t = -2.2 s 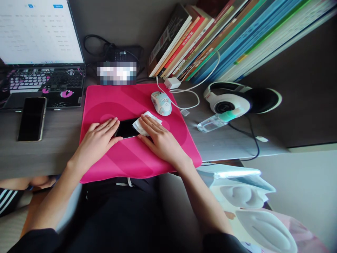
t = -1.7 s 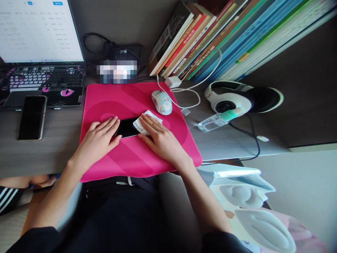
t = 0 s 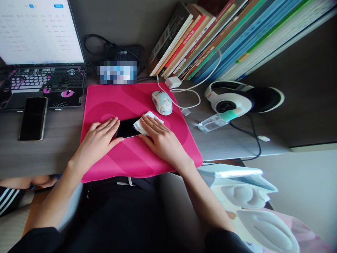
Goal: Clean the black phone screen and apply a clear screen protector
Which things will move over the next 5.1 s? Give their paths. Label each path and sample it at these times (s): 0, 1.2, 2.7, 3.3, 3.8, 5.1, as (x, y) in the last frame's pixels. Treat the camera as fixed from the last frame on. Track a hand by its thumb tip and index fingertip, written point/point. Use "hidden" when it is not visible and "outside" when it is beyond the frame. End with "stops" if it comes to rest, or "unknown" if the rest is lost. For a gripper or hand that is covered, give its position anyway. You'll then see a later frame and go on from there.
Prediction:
white cleaning wipe: (147, 123) (143, 123) (126, 132) (137, 130) (137, 131) (146, 123)
left hand: (121, 137)/(123, 122) (120, 137)/(124, 124) (113, 137)/(116, 123) (119, 139)/(119, 121) stops
right hand: (142, 135)/(138, 120) (131, 139)/(133, 120) (120, 154)/(111, 137) (133, 145)/(126, 131) (127, 151)/(127, 131) (139, 135)/(138, 118)

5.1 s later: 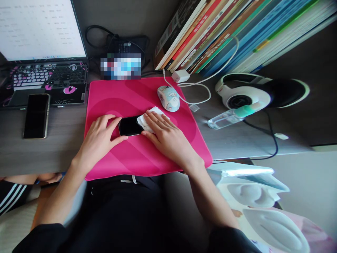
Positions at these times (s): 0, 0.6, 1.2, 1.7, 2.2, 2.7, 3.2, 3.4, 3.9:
white cleaning wipe: (151, 119) (156, 133) (155, 121) (157, 133) (152, 133) (150, 132) stops
right hand: (144, 132)/(143, 115) (150, 143)/(151, 129) (147, 134)/(147, 116) (149, 145)/(152, 128) (143, 145)/(144, 130) (141, 146)/(140, 130) stops

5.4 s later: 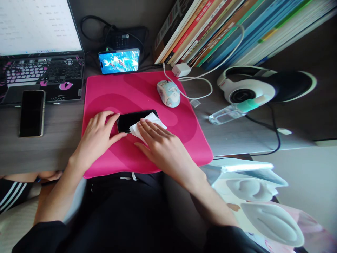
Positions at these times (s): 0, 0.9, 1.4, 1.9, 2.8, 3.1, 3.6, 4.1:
white cleaning wipe: (146, 126) (141, 120) (136, 118) (135, 118) (126, 118) (126, 119) (131, 128) (135, 125)
left hand: (123, 133)/(121, 115) (122, 133)/(121, 115) (122, 133)/(120, 115) (122, 133)/(121, 115) (117, 132)/(119, 118) (116, 132)/(118, 117) (116, 133)/(119, 116) (119, 134)/(120, 116)
right hand: (138, 141)/(137, 124) (128, 140)/(131, 119) (123, 137)/(125, 115) (124, 136)/(124, 116) (112, 141)/(115, 118) (111, 143)/(115, 119) (123, 151)/(118, 132) (129, 142)/(124, 126)

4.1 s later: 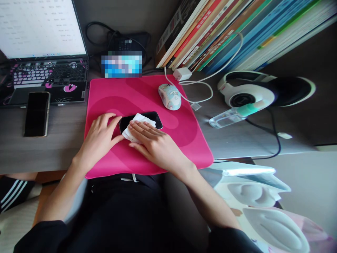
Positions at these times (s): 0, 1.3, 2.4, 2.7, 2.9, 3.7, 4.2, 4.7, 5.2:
white cleaning wipe: (137, 127) (152, 124) (154, 120) (156, 125) (158, 129) (187, 123) stops
left hand: (121, 135)/(122, 118) (125, 135)/(122, 117) (125, 135)/(123, 118) (126, 135)/(122, 117) (125, 135)/(123, 117) (124, 136)/(132, 121) (120, 134)/(129, 123) stops
right hand: (131, 143)/(127, 128) (145, 136)/(142, 121) (151, 131)/(147, 117) (163, 133)/(151, 126) (164, 138)/(152, 129) (152, 142)/(145, 122) (143, 133)/(142, 113) stops

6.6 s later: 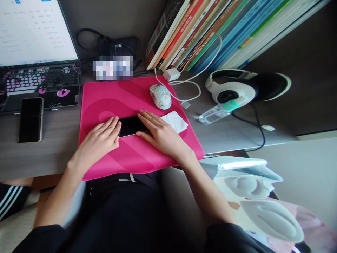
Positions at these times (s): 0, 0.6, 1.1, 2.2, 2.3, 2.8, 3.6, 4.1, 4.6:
left hand: (113, 136)/(123, 124) (113, 136)/(122, 123) (114, 135)/(121, 124) (118, 135)/(123, 123) (119, 136)/(123, 123) (120, 137)/(122, 123) (120, 138)/(116, 119) (119, 139)/(114, 121) (119, 139)/(113, 122)
right hand: (137, 133)/(136, 114) (137, 133)/(136, 114) (137, 133)/(137, 111) (139, 132)/(145, 104) stops

